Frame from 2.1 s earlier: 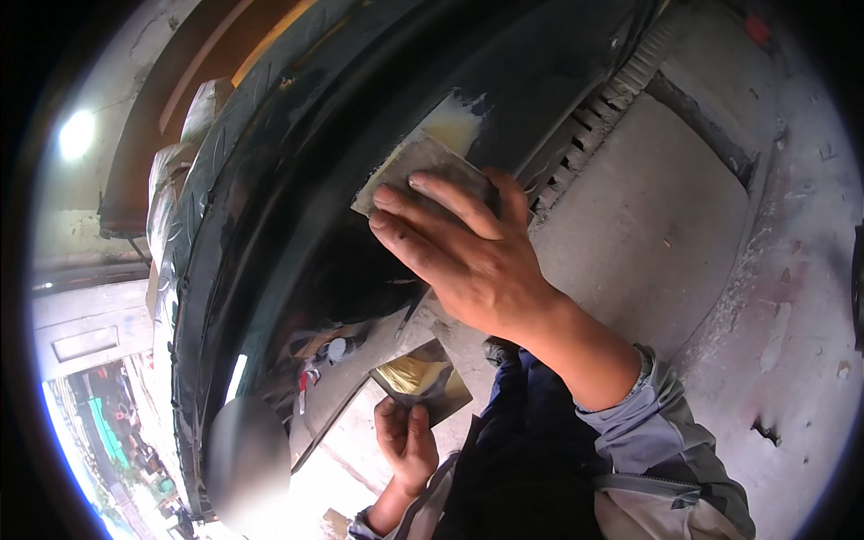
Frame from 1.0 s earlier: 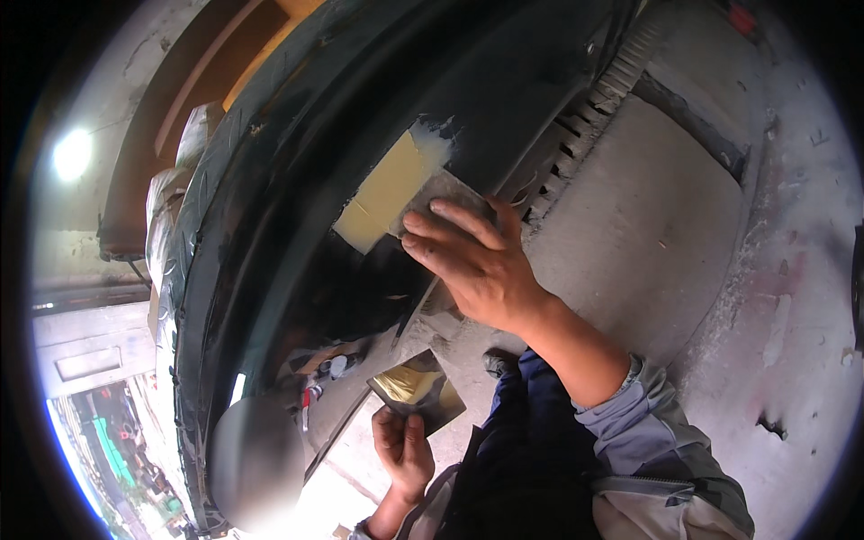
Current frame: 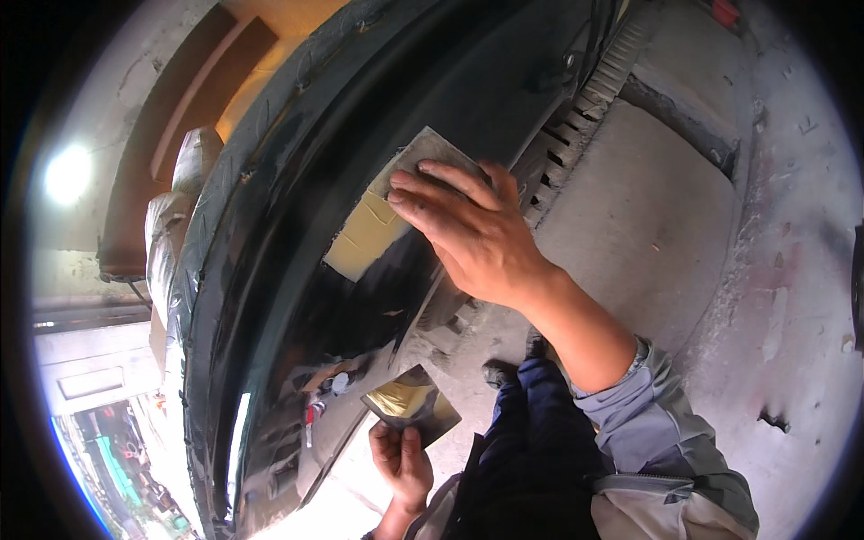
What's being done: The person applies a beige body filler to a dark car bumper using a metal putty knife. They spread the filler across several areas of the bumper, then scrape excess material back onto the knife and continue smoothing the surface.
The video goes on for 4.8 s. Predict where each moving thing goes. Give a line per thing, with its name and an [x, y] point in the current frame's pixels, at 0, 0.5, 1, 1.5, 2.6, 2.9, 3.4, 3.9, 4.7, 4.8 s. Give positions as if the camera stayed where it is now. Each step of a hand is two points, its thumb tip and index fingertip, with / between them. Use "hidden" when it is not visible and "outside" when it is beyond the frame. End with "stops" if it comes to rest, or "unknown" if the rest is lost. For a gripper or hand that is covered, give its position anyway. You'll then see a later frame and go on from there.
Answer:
metal putty scraper blade: [429, 175] [465, 175] [419, 270] [400, 268] [451, 369] [380, 368] [468, 242] [425, 197] [412, 208] [399, 223]
metal plate with beige filler: [412, 406] [394, 403] [367, 405] [340, 416] [313, 397] [324, 377] [287, 373] [300, 396] [293, 397] [288, 396]
left hand: [410, 433]/[394, 416] [390, 431]/[372, 413] [365, 436]/[341, 416] [340, 447]/[313, 426] [339, 452]/[292, 421] [337, 434]/[300, 391] [293, 431]/[263, 399] [298, 441]/[273, 408] [290, 441]/[266, 408] [288, 442]/[262, 409]
right hand: [428, 232]/[397, 201] [460, 232]/[437, 187] [414, 312]/[402, 269] [387, 309]/[389, 256] [485, 428]/[433, 433] [426, 433]/[372, 425] [450, 267]/[461, 213] [412, 218]/[423, 170] [393, 231]/[408, 181] [382, 249]/[394, 197]

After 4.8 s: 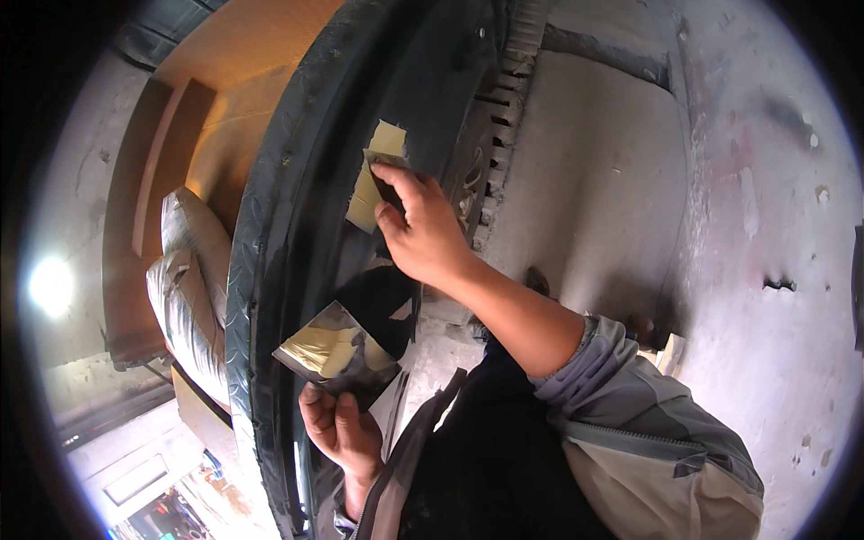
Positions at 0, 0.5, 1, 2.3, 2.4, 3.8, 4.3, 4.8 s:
metal putty scraper blade: [390, 182] [381, 225] [386, 268] [373, 210] [371, 224] [425, 134] [372, 221] [426, 134]
metal plate with beige filler: [336, 355] [329, 362] [325, 354] [298, 383] [298, 382] [309, 363] stops
left hand: [346, 399]/[316, 374] [337, 407]/[305, 380] [326, 393]/[296, 357] [302, 417]/[270, 386] [303, 414]/[271, 387] [317, 399]/[286, 373] stops
right hand: [383, 205]/[381, 165] [372, 255]/[369, 215] [389, 304]/[376, 256] [372, 253]/[354, 206] [372, 270]/[352, 224] [418, 164]/[416, 126] [373, 268]/[356, 224] [420, 161]/[422, 119]

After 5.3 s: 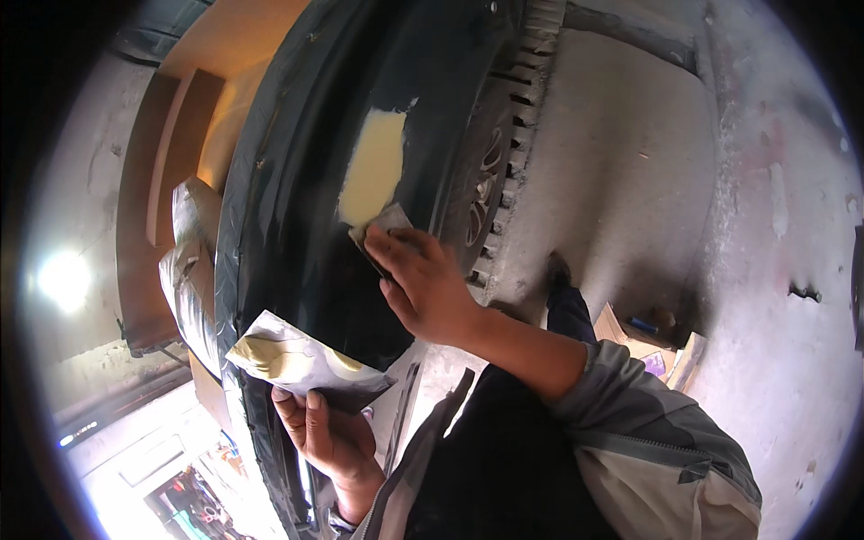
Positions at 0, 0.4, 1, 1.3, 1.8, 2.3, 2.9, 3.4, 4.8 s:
metal putty scraper blade: [385, 238] [408, 123] [414, 219] [414, 141] [422, 325] [416, 99] [391, 258] [393, 251] [436, 185]
metal plate with beige filler: [308, 362] [312, 366] [317, 354] [322, 361] [343, 327] [321, 350] [317, 358] [323, 358] [326, 369]
left hand: [314, 402]/[283, 371] [317, 399]/[288, 373] [322, 390]/[293, 363] [325, 401]/[297, 370] [337, 370]/[313, 335] [328, 389]/[296, 360] [320, 396]/[289, 366] [329, 389]/[301, 367] [331, 405]/[305, 384]
right hand: [393, 283]/[374, 234] [421, 160]/[406, 111] [421, 253]/[412, 197] [418, 172]/[414, 125] [449, 373]/[411, 306] [414, 137]/[408, 93] [402, 291]/[385, 245] [400, 287]/[388, 240] [437, 229]/[423, 188]

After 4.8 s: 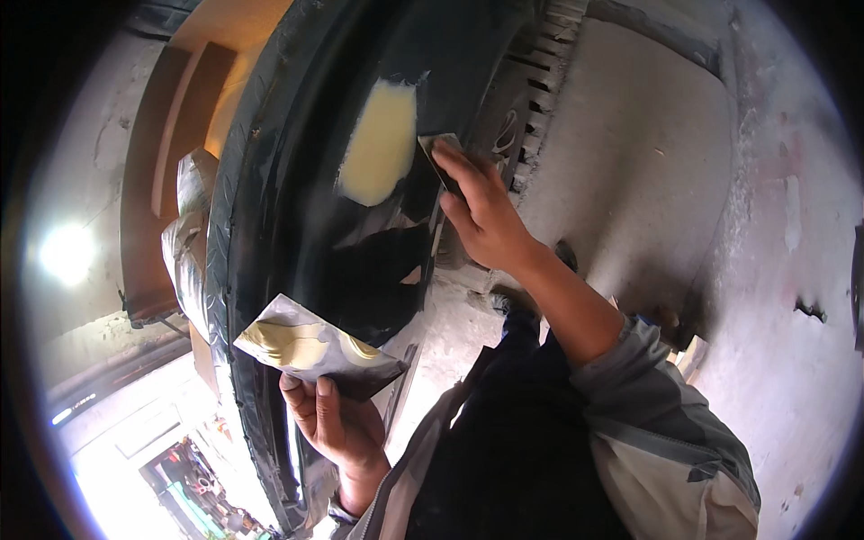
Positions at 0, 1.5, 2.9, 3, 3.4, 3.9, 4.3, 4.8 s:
metal putty scraper blade: [444, 162] [651, 344] [476, 495] [495, 504] [478, 460] [530, 282] [465, 227] [450, 220]
metal plate with beige filler: [319, 348] [479, 433] [440, 490] [420, 487] [443, 457] [473, 411] [499, 393] [500, 392]
left hand: [322, 385]/[297, 362] [490, 468]/[456, 441] [419, 499]/[408, 481] [414, 498]/[400, 480] [437, 475]/[422, 456] [469, 427]/[458, 416] [496, 407]/[491, 394] [496, 405]/[489, 394]
right hand: [443, 208]/[430, 165] [661, 342]/[656, 260] [510, 498]/[466, 501] [508, 505]/[480, 509] [500, 472]/[463, 480] [537, 306]/[522, 283] [477, 253]/[458, 251] [456, 253]/[438, 253]

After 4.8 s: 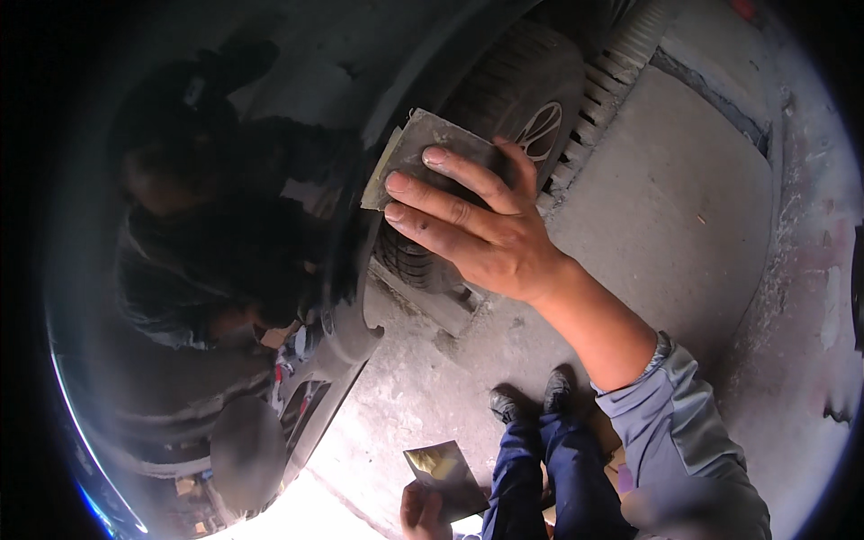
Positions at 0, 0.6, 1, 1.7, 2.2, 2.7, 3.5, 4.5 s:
metal putty scraper blade: [435, 169] [435, 191] [433, 199] [428, 164] [438, 159] [447, 287] [405, 213] [436, 160]
metal plate with beige filler: [445, 481] [447, 476] [449, 475] [447, 476] [447, 475] [407, 457] [343, 456] [356, 456]
left hand: [435, 498]/[429, 479] [436, 495]/[432, 477] [438, 493]/[432, 473] [436, 492]/[430, 473] [436, 494]/[429, 474] [398, 485]/[379, 450] [342, 489]/[309, 453] [352, 487]/[318, 447]
right hand: [430, 236]/[395, 222] [430, 260]/[396, 241] [425, 267]/[390, 247] [429, 240]/[398, 220] [438, 228]/[401, 186] [450, 358]/[430, 300] [394, 280]/[366, 223] [422, 238]/[419, 173]

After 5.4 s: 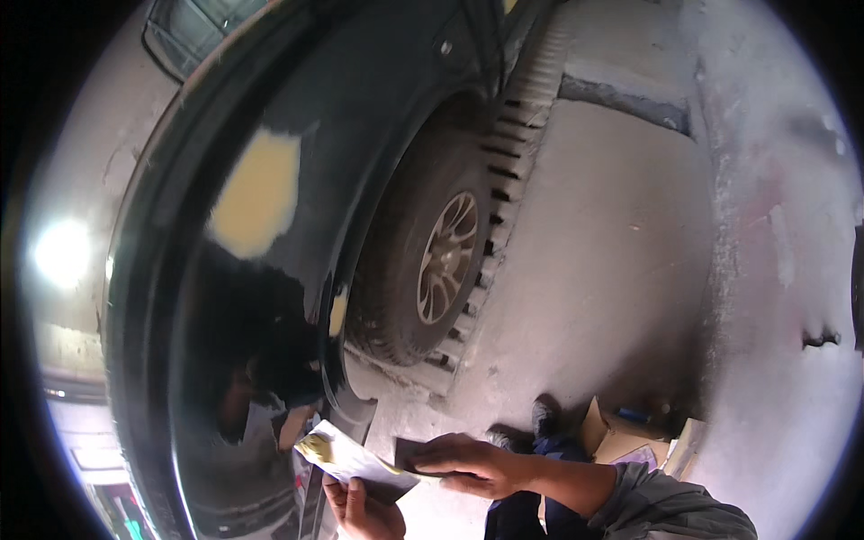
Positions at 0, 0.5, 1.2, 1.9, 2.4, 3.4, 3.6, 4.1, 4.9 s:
metal putty scraper blade: [420, 458] [562, 424] [483, 470] outside outside hidden hidden outside outside
metal plate with beige filler: [355, 460] [336, 514] outside outside hidden outside outside outside outside
left hand: [359, 487]/[335, 457] outside/[311, 504] outside outside unknown
right hand: [446, 488]/[417, 470] [565, 445]/[554, 417] [491, 493]/[469, 428] outside outside unknown

